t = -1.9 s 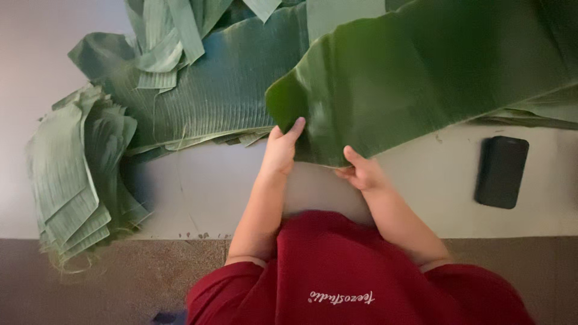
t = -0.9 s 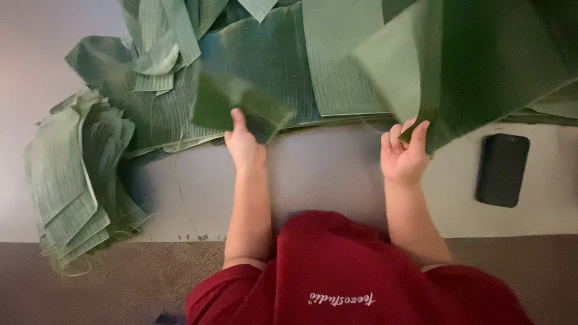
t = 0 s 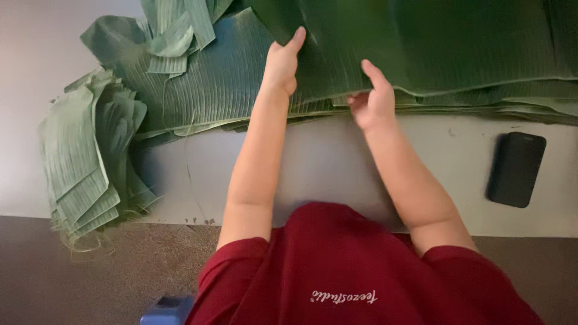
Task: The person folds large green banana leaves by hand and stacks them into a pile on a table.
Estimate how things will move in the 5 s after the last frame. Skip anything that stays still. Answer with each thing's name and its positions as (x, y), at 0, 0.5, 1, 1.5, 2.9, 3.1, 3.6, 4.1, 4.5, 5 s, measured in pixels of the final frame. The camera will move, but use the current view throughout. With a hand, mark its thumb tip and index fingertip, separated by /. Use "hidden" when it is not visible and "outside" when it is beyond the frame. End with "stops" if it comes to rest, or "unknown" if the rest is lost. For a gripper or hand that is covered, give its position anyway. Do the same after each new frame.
long banana leaf: (433, 45) (438, 43) (438, 49) (429, 48) (421, 54) (420, 55) (418, 55) (451, 45) (440, 47) (479, 38)
torn banana leaf strip: hidden hidden hidden hidden hidden hidden hidden (216, 94) (293, 87) (124, 17)
left hand: (300, 30)/(301, 28) (318, 7)/outside (309, 37)/(311, 35) (279, 84)/(279, 74) (281, 90)/(284, 81) (283, 89)/(287, 82) (277, 88)/(277, 84) (217, 89)/(229, 81) (295, 94)/(301, 84) (157, 36)/(161, 28)
right hand: (368, 64)/(363, 64) (302, 232)/(304, 233) (316, 191)/(304, 176) (343, 118)/(352, 127) (309, 155)/(313, 155) (340, 132)/(336, 137) (349, 127)/(347, 127) (397, 105)/(384, 104) (360, 121)/(362, 105) (418, 114)/(395, 108)

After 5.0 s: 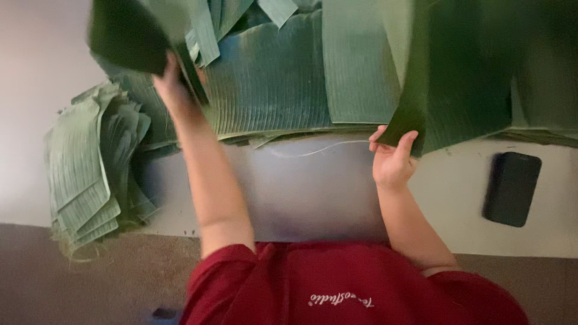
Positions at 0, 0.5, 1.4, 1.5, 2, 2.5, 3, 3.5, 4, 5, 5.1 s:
long banana leaf: (470, 68) (434, 78) (397, 85) (397, 86) (407, 79) (408, 78) (399, 85) (451, 87) (462, 81) (457, 99) (453, 102)
bunch of torn banana leaf pieces: hidden hidden hidden hidden (275, 90) (275, 94) (258, 82) (283, 99) (227, 103) (280, 87) (280, 87)
torn banana leaf strip: (144, 41) (199, 28) (187, 37) stops
left hand: (172, 57)/(175, 49) (228, 46)/(228, 47) (288, 101)/(293, 98) (291, 100)/(296, 97) (271, 95)/(281, 96) (270, 94)/(276, 97) (285, 99)/(285, 92) (285, 102)/(290, 98) (220, 107)/(234, 101) (275, 102)/(280, 98) (276, 102)/(282, 96)
right hand: (414, 135)/(393, 128) (353, 150)/(351, 137) (353, 139)/(343, 146) (356, 139)/(341, 148) (377, 141)/(365, 152) (342, 156)/(342, 169) (329, 158)/(332, 147) (350, 143)/(345, 136) (406, 149)/(397, 151) (363, 138)/(367, 138) (356, 148)/(356, 142)

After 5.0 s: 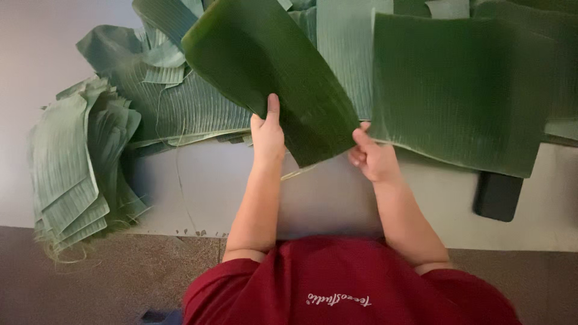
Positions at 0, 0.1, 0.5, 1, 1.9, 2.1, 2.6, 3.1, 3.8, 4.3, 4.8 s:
long banana leaf: (456, 95) (452, 97) (434, 98) (470, 98) (476, 101) (462, 88) (372, 60) (342, 78) (338, 81) (351, 91) (371, 81)
bunch of torn banana leaf pieces: (275, 81) (275, 81) (275, 77) (172, 112) (176, 58) (201, 43) (276, 62) (272, 70) (282, 82) (295, 98) (289, 85)
left hand: (270, 97)/(275, 92) (272, 97)/(277, 90) (266, 94)/(267, 85) (181, 117)/(193, 99) (206, 76)/(222, 83) (182, 30)/(194, 45) (274, 57)/(280, 57) (285, 86)/(284, 78) (280, 95)/(282, 94) (288, 104)/(289, 101) (285, 93)/(290, 88)
right hand: (360, 134)/(364, 133) (353, 144)/(353, 138) (342, 148)/(343, 148) (434, 129)/(424, 134) (425, 124)/(400, 138) (406, 122)/(387, 141) (328, 112)/(330, 96) (295, 158)/(296, 183) (359, 130)/(355, 141) (340, 140)/(342, 146) (376, 141)/(367, 145)

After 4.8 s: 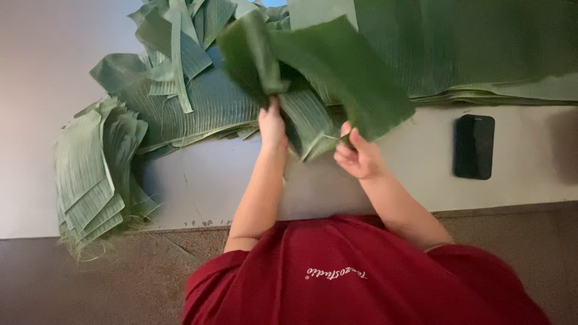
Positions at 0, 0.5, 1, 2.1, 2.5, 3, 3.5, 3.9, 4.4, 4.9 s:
long banana leaf: (348, 77) (347, 71) (324, 98) (372, 67) (295, 80) (290, 89) hidden hidden hidden hidden
bunch of torn banana leaf pieces: (275, 90) (279, 89) (284, 103) (249, 89) (268, 85) (281, 89) (245, 90) (170, 123) (297, 85) (274, 77)
left hand: (273, 97)/(277, 94) (274, 99)/(275, 97) (285, 106)/(285, 104) (246, 84)/(258, 81) (256, 97)/(279, 95) (276, 103)/(276, 96) (230, 97)/(246, 92) (161, 120)/(157, 105) (275, 83)/(288, 75) (245, 70)/(259, 66)
right hand: (358, 129)/(350, 134) (336, 141)/(327, 145) (296, 166)/(309, 179) (386, 166)/(381, 171) (303, 161)/(309, 165) (324, 143)/(329, 139) (389, 139)/(380, 146) (550, 83)/(531, 84) (315, 124)/(304, 128) (319, 138)/(311, 146)

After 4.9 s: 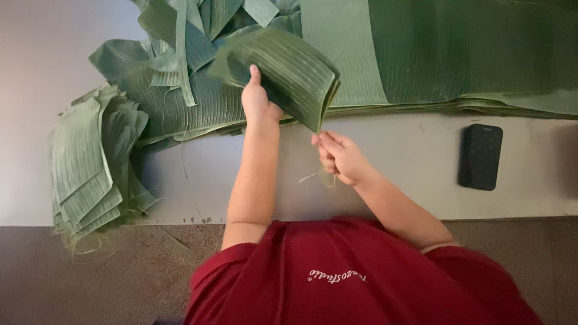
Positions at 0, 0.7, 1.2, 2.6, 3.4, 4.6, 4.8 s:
bunch of torn banana leaf pieces: (280, 72) (150, 55) (209, 69) (55, 95) (88, 163) stops
rectangular banana leaf piece: (343, 50) (343, 50) (343, 50) (343, 50) (344, 50) (272, 64) (262, 87)
left hand: (251, 64)/(264, 61) (122, 65)/(139, 46) (200, 73)/(214, 65) (53, 132)/(21, 122) (60, 178)/(42, 173) (268, 109)/(270, 99) (268, 119)/(268, 110)
right hand: (323, 137)/(315, 144) outside/(575, 154) unknown

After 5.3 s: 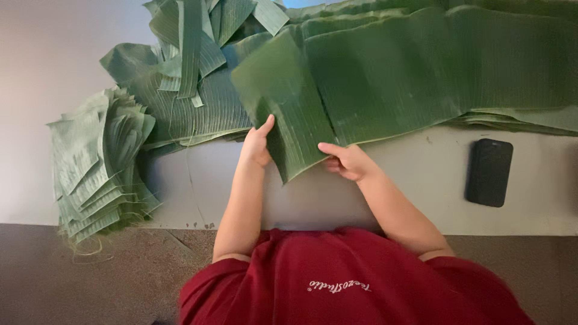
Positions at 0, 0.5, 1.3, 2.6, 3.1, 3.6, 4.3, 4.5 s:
rectangular banana leaf piece: (282, 104) (257, 91) (38, 119) (95, 174) stops
wide banana leaf section: (384, 81) (397, 84) (358, 93) (403, 85) (435, 89) (388, 107) (412, 86) (481, 72)
narrow banana leaf strip: hidden hidden hidden (187, 30) (214, 41) stops
left hand: (271, 117)/(275, 115) (232, 92)/(247, 87) (71, 148)/(52, 145) (188, 43)/(171, 28) (291, 109)/(274, 128) (294, 134)/(298, 128) (252, 107)/(264, 103) (247, 102)/(258, 103)
right hand: (325, 145)/(323, 147) (400, 131)/(393, 137) (333, 145)/(331, 159) (339, 133)/(329, 137) (316, 143)/(306, 148) (334, 155)/(326, 153) (378, 143)/(370, 148) (401, 148)/(391, 152)

